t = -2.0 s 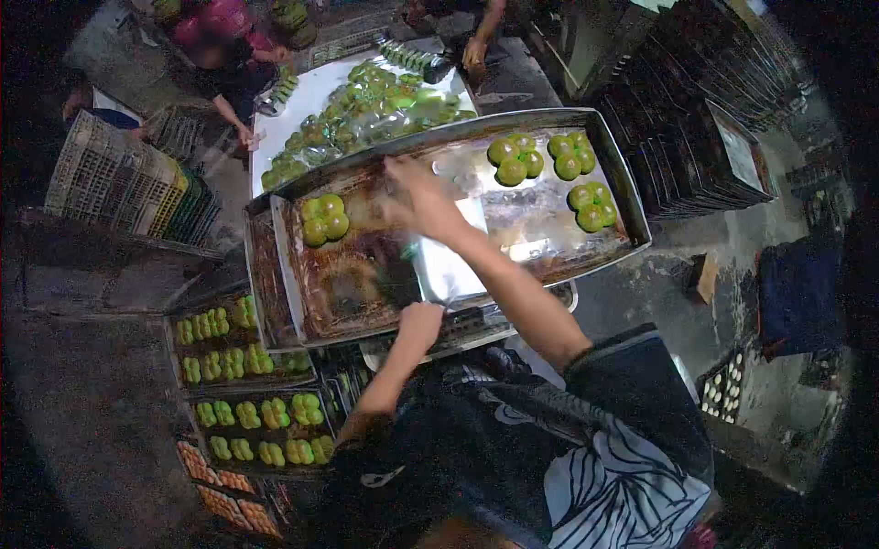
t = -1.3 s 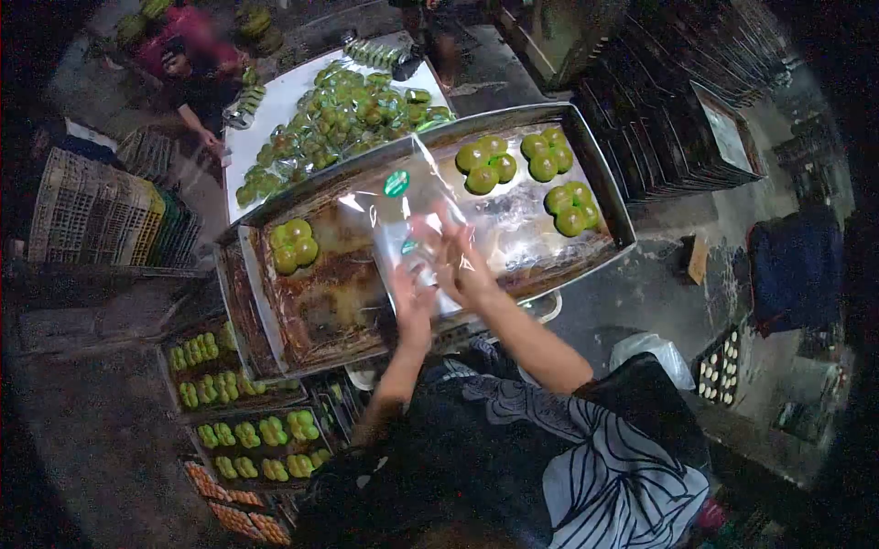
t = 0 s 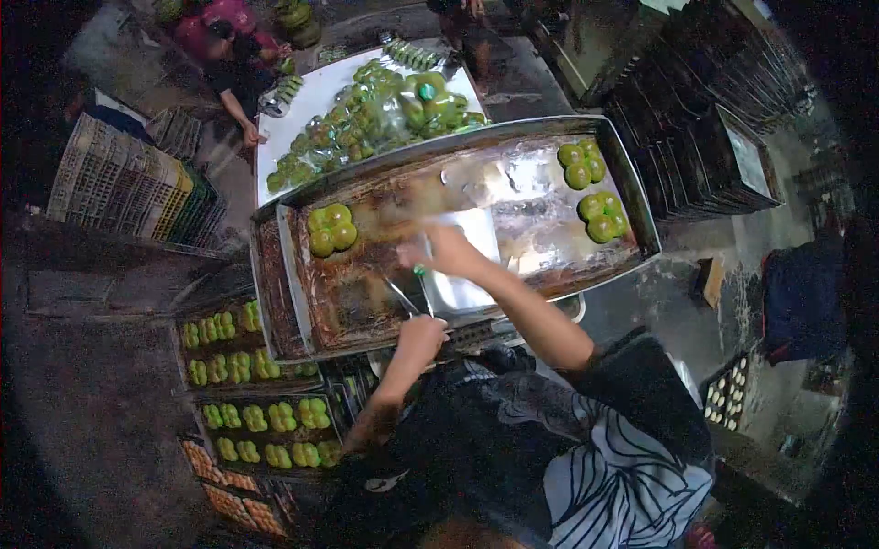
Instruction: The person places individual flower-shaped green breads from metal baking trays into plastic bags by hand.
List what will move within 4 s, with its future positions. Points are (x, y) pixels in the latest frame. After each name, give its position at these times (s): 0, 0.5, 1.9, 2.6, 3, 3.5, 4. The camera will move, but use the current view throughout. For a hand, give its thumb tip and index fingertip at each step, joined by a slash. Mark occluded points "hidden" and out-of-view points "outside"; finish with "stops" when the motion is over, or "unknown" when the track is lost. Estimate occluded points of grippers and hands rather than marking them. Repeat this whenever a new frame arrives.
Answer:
green flower-shaped bread: (602, 217) (602, 217) (446, 135) hidden hidden hidden hidden
green flower-shaped bread: (581, 163) (581, 163) (581, 163) (581, 163) (555, 146) (391, 242) (386, 81)
clear plastic bag with green logo: (416, 291) (468, 260) (442, 134) hidden hidden hidden hidden
clear plastic bag with green logo: hidden hidden (419, 286) (456, 216) (356, 247) (377, 232) (392, 78)
left hand: (447, 333)/(438, 327) (514, 288)/(513, 278) (457, 327)/(450, 306) (455, 246)/(443, 232) (362, 259)/(346, 247) (401, 260)/(416, 242) (447, 335)/(441, 329)
right hand: (406, 246)/(414, 234) (529, 249)/(504, 245) (419, 194)/(426, 173) (510, 222)/(468, 220) (543, 157)/(557, 147) (426, 275)/(428, 244) (417, 255)/(420, 239)

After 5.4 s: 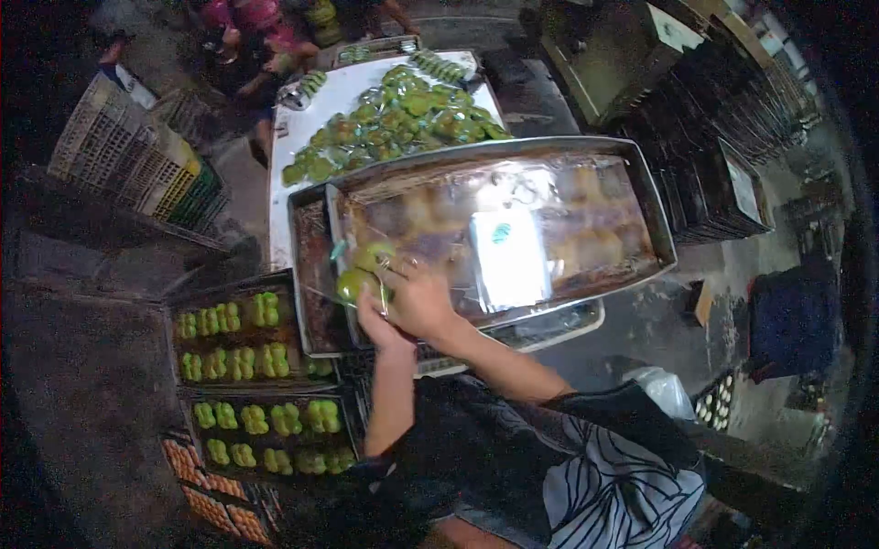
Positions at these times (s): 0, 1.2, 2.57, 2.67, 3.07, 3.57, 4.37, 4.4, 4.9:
green flower-shaped bread: (286, 419) (286, 419) (397, 485) (391, 501) (392, 473) (436, 339) (449, 303) (449, 302) (457, 281)
green flower-shaped bread: (255, 419) (255, 419) (350, 467) (340, 482) (398, 417) (533, 316) (542, 268) (542, 268) (513, 263)
green flower-shaped bread: (272, 460) (272, 460) (344, 504) (332, 511) (300, 418) (467, 235) (499, 192) stops
green flower-shaped bread: (242, 456) (242, 456) (297, 478) (284, 481) (312, 330) (555, 216) (550, 186) stops
metal baking tray: (266, 436) (266, 436) (334, 465) (322, 469) (355, 390) (471, 258) (494, 227) (492, 228) (477, 231)
stack of clear plastic bags: (510, 258) (498, 247) hidden hidden outside (275, 487) (505, 316) (509, 310) (569, 287)
left hand: (352, 286)/(360, 265) (395, 478)/(391, 459) (403, 535)/(404, 528) (382, 538)/(383, 529) outside (290, 531)/(279, 498) (484, 340)/(492, 318) (489, 330)/(497, 309) (524, 265)/(493, 245)
right hand: (378, 309)/(378, 277) (509, 244)/(514, 234) (358, 441)/(351, 437) (329, 477)/(323, 461) (461, 422)/(456, 422) (583, 347)/(569, 362) (577, 299)/(564, 317) (573, 299)/(562, 315) (589, 291)/(589, 285)

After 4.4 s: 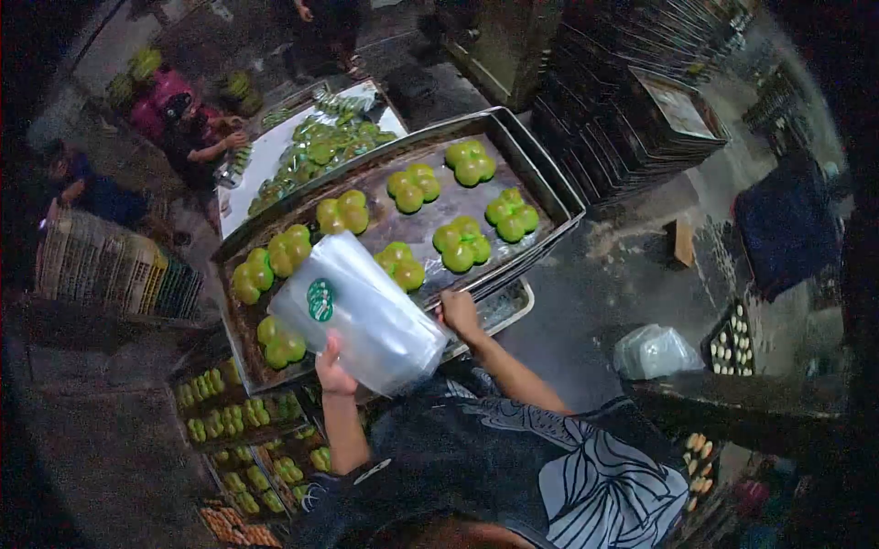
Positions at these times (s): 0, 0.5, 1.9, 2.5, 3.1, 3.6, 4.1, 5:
green flower-shaped bread: (314, 322) (321, 301) (313, 307) (271, 300) (294, 231) hidden hidden hidden
green flower-shaped bread: (398, 265) (379, 270) (282, 266) (282, 266) (282, 266) (282, 266) (282, 266) (305, 276)
stack of clear plastic bags: (360, 314) (438, 274) (376, 264) stops
clear plastic bag with green logo: hidden hidden (240, 347) (243, 302) (286, 229) hidden hidden hidden
clear plastic bag with green logo: hidden hidden hidden hidden hidden (351, 307) (236, 327) (292, 274)
left hand: (325, 336)/(341, 316) (381, 268)/(351, 259) (237, 354)/(236, 341) (252, 326)/(260, 299) (387, 312)/(370, 294) (369, 326)/(367, 321) (234, 334)/(232, 325) (324, 296)/(316, 283)
right hand: (444, 285)/(442, 305) (458, 272)/(463, 265) (327, 327)/(299, 300) (283, 331)/(270, 315) (285, 196)/(288, 195) (383, 326)/(389, 322) (272, 322)/(261, 298) (317, 269)/(321, 257)

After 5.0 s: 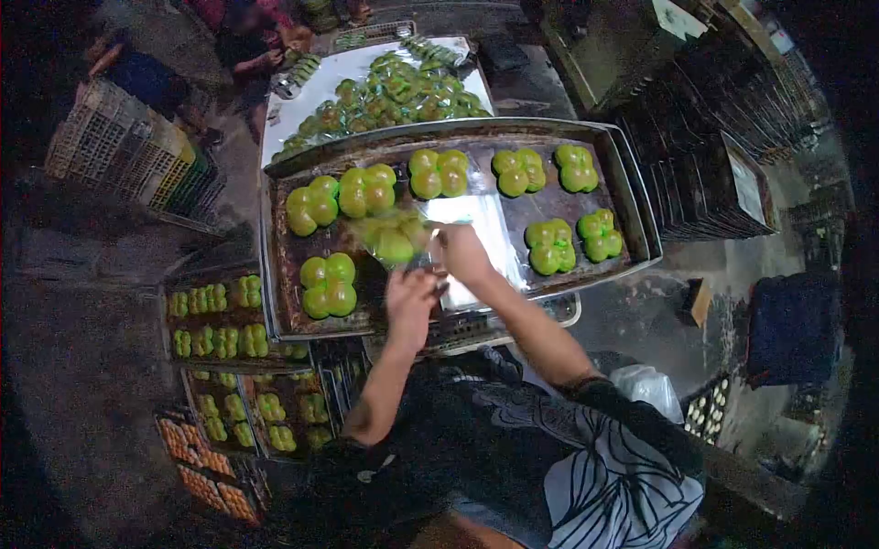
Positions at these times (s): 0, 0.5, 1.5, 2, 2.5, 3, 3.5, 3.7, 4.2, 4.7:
green flower-shaped bread: (438, 173) (438, 173) (357, 253) (394, 240) (396, 268) (373, 117) hidden hidden hidden hidden
green flower-shaped bread: (519, 172) (519, 172) (519, 172) (519, 172) (519, 172) (519, 172) (519, 172) (519, 172) (502, 154) (379, 236)
clear plastic bag with green logo: hidden (446, 275) (310, 237) (363, 224) (376, 227) (366, 118) hidden hidden hidden hidden
clear plastic bag with green logo: hidden hidden hidden hidden hidden hidden (445, 263) (462, 210) (309, 242) (374, 228)
left hand: (433, 278)/(421, 258) (443, 309)/(441, 305) (303, 250)/(301, 224) (344, 243)/(333, 209) (358, 249)/(368, 212) (461, 315)/(458, 295) (477, 289)/(480, 280) (485, 280)/(468, 253) (305, 253)/(308, 238) (380, 241)/(398, 222)
right hand: (423, 241)/(428, 227) (452, 336)/(456, 326) (365, 283)/(354, 253) (398, 273)/(427, 206) (400, 286)/(461, 212) (399, 148)/(398, 129) (479, 297)/(476, 280) (519, 230)/(484, 216) (483, 171)/(500, 153) (413, 272)/(425, 224)

